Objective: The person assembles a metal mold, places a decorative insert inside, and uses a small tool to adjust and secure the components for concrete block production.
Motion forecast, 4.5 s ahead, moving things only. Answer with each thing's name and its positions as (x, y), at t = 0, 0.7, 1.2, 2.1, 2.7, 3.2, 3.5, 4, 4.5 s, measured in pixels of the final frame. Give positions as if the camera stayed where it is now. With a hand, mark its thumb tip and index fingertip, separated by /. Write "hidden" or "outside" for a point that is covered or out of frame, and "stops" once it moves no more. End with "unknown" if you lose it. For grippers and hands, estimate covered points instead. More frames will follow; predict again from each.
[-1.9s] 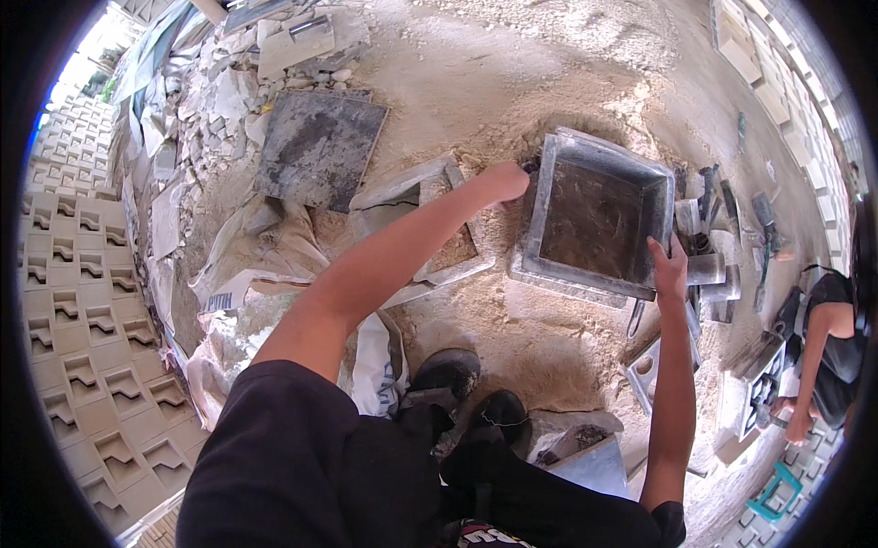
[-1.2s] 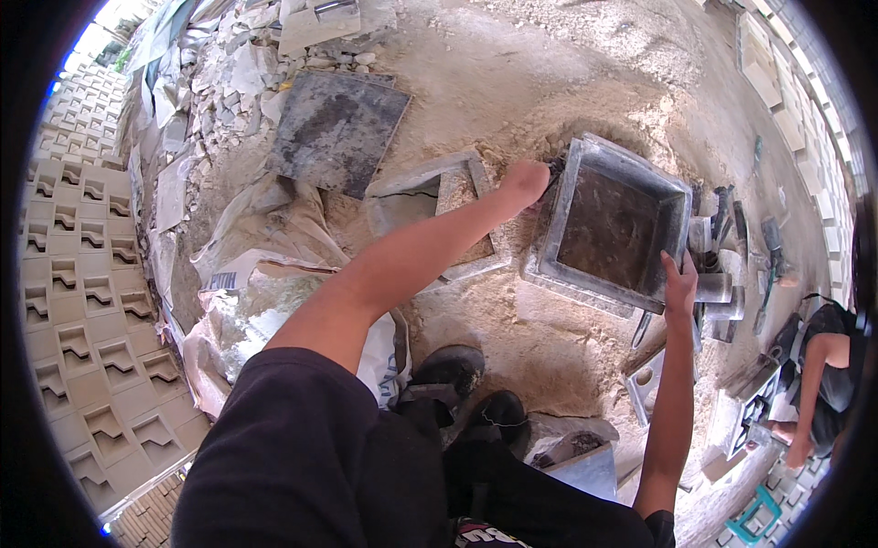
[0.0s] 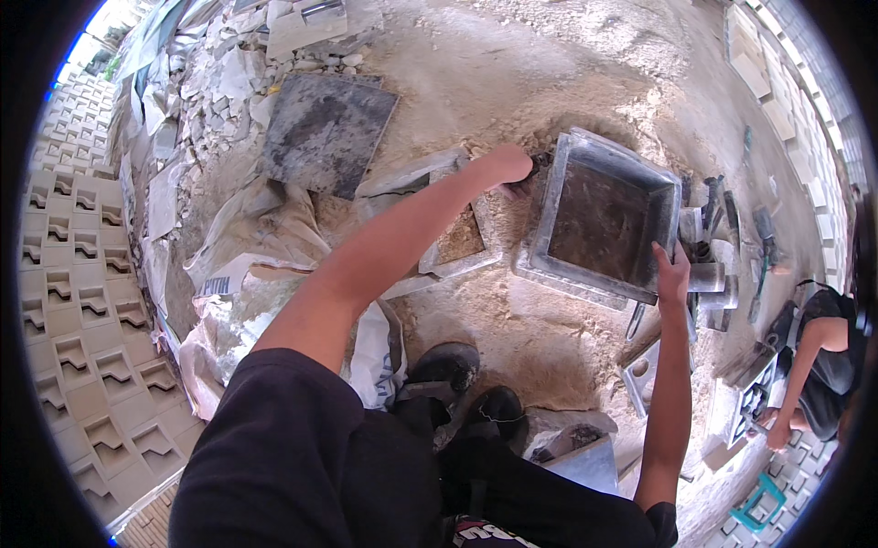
metal insert plate with round holes: (645, 375) (645, 375) (645, 375) (655, 363) (693, 403) (693, 348) (653, 265) (624, 210) (607, 215)
left hand: (531, 171)/(531, 181) (630, 220)/(644, 211) (643, 332)/(653, 332) (626, 358)/(632, 358) (669, 380)/(698, 315) (690, 277)/(670, 293) (645, 192)/(624, 215) (536, 145)/(531, 151) (549, 165)/(542, 173)
right hand: (657, 243)/(659, 235) (684, 283)/(682, 280) (657, 381)/(670, 391) (635, 367)/(644, 379) (720, 360)/(708, 395) (679, 338)/(723, 328) (623, 270)/(662, 248) (604, 218)/(629, 201) (583, 222)/(607, 209)

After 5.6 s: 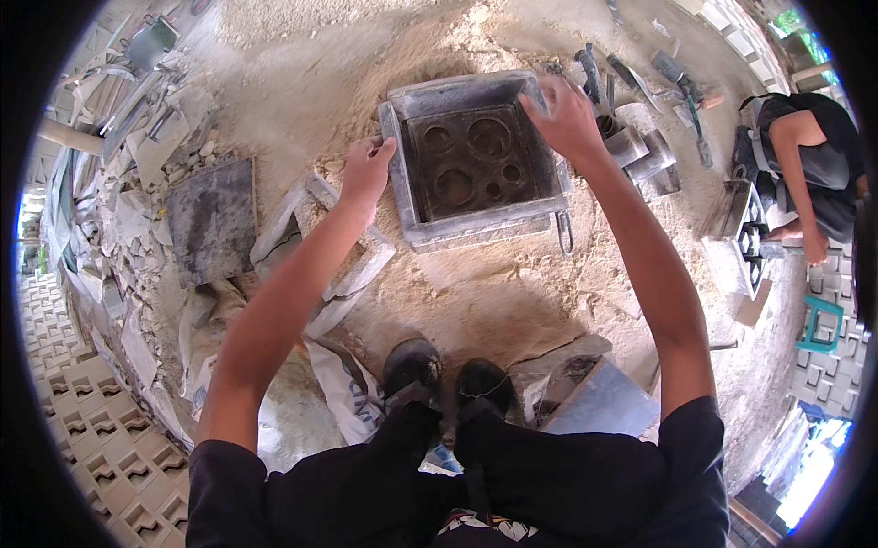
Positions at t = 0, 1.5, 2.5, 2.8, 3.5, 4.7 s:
metal loop clamp handle: (372, 164) (372, 164) (385, 146) (374, 139) (378, 114) (381, 98)
left hand: (392, 139)/(393, 144) (515, 219)/(529, 158) (383, 171)/(371, 155) (363, 155)/(355, 152) (364, 103)/(357, 104) (382, 112)/(370, 91)
right hand: (521, 103)/(541, 85) (580, 181)/(557, 180) (454, 96)/(455, 58) (434, 110)/(438, 77) stops

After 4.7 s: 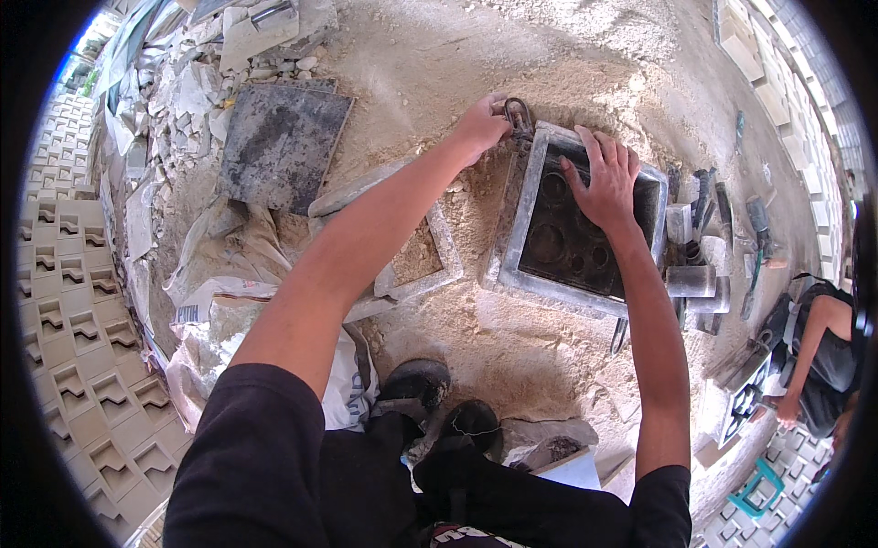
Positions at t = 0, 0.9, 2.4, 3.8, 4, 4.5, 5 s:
square metal mold box: (583, 219) (580, 219) (597, 230) (584, 218) (584, 214) (579, 210) (580, 221)
metal loop clamp handle: (517, 114) (536, 108) hidden hidden hidden (536, 110) (536, 110)
left hand: (511, 128)/(506, 99) (536, 110)/(526, 103) (577, 289)/(594, 261) (559, 284)/(574, 268) (559, 285)/(572, 268) (567, 292)/(580, 271) (524, 224)/(523, 183)
right hand: (567, 162)/(584, 130) (566, 163)/(580, 128) (609, 311)/(611, 304) (643, 298)/(648, 288) (652, 247)/(635, 251) (644, 246)/(633, 242) (632, 240)/(636, 214)

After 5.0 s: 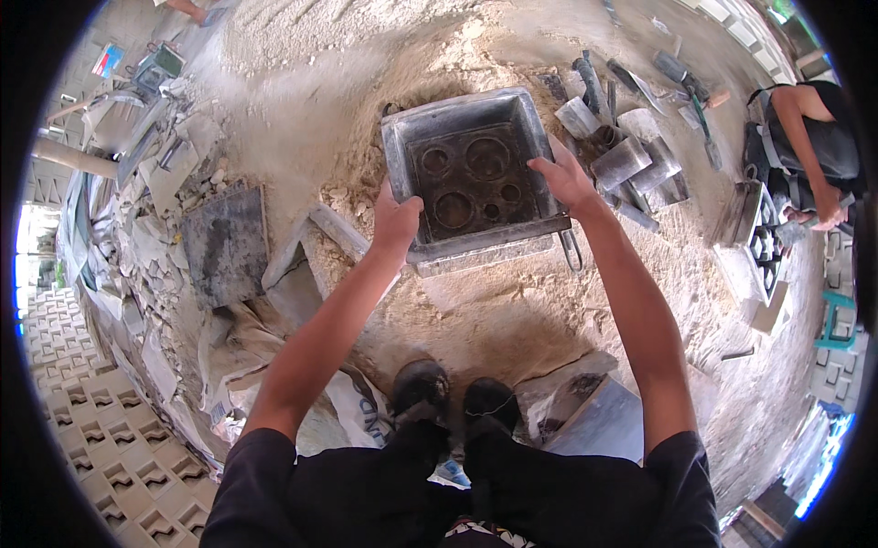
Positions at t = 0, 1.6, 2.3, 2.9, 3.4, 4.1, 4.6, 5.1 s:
left hand: (421, 207)/(408, 175) (417, 189)/(390, 151) (504, 254)/(523, 229) (526, 249)/(522, 224) (536, 233)/(563, 188) (546, 246)/(569, 213) (546, 249)/(572, 216) (511, 191)/(507, 154)
right hand: (531, 162)/(528, 138) (531, 103)/(517, 102) (536, 103)/(530, 112) (551, 242)/(553, 258) (545, 246)/(557, 250) (552, 251)/(553, 255) (557, 268)/(560, 247) (576, 114)/(545, 122)

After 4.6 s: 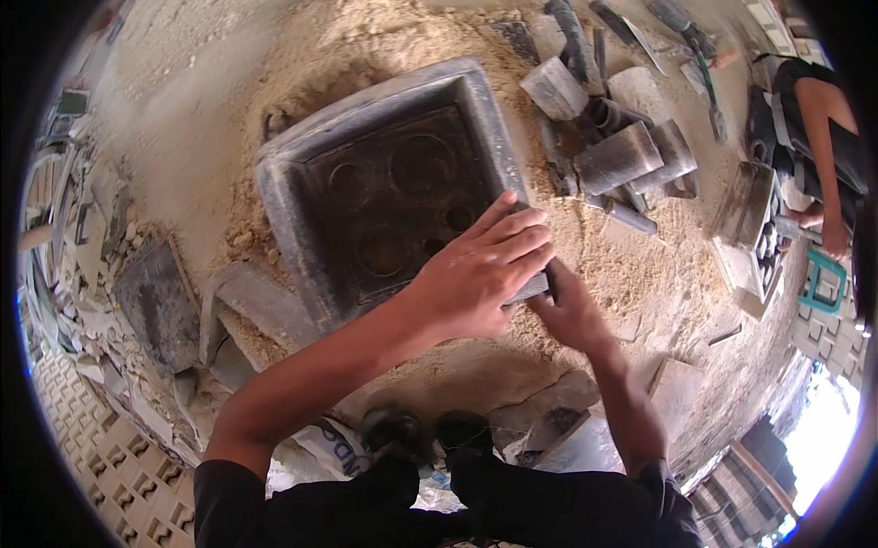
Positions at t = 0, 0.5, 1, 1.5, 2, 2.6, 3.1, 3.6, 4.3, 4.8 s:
square metal mold box: (395, 195) (377, 226) (392, 217) (383, 220) (388, 219) (403, 207) (403, 195) (393, 206) (387, 223) (390, 224)
metal loop clamp handle: (549, 285) (539, 309) (539, 309) (539, 309) (539, 309) (539, 294) (536, 293) (537, 311) stops
left hand: (513, 294)/(550, 253) (451, 282)/(442, 203) (288, 212)/(315, 200) (316, 227)/(303, 206) (322, 228)/(303, 202) (487, 301)/(533, 223) (481, 301)/(531, 226) (486, 306)/(536, 230) (508, 294)/(534, 223) (497, 299)/(532, 222)
right hand: (528, 296)/(532, 264) (559, 97)/(505, 99) (501, 126)/(495, 113) (472, 172)/(474, 143) (475, 148)/(486, 141) (554, 257)/(523, 306) (534, 275)/(520, 301) (552, 265)/(544, 251) (559, 261)/(549, 251) (554, 280)/(555, 250)

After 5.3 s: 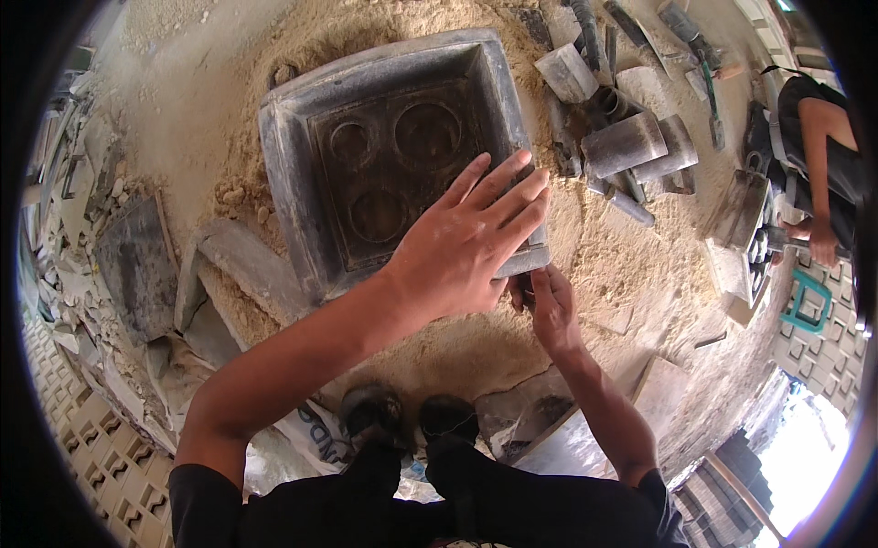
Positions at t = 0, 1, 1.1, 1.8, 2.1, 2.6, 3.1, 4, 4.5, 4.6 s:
square metal mold box: (402, 167) (424, 164) (422, 163) (393, 160) (396, 159) (404, 161) stops
metal loop clamp handle: (525, 290) (522, 279) (525, 276) (517, 276) (533, 271) (523, 262) (524, 268) (522, 252) (523, 268) (519, 257)
left hand: (503, 265)/(542, 202) (497, 255)/(541, 199) (500, 255)/(540, 199) (503, 251)/(536, 191) (511, 256)/(542, 189) (511, 248)/(541, 186) (505, 245)/(539, 182) stops
right hand: (543, 258)/(515, 283) (533, 249)/(500, 268) (533, 244)/(504, 259) (534, 244)/(512, 249) (524, 252)/(529, 239) (539, 224)/(514, 235) (538, 233)/(513, 242) (520, 236)/(519, 233) (543, 225)/(515, 243) (536, 221)/(512, 239)

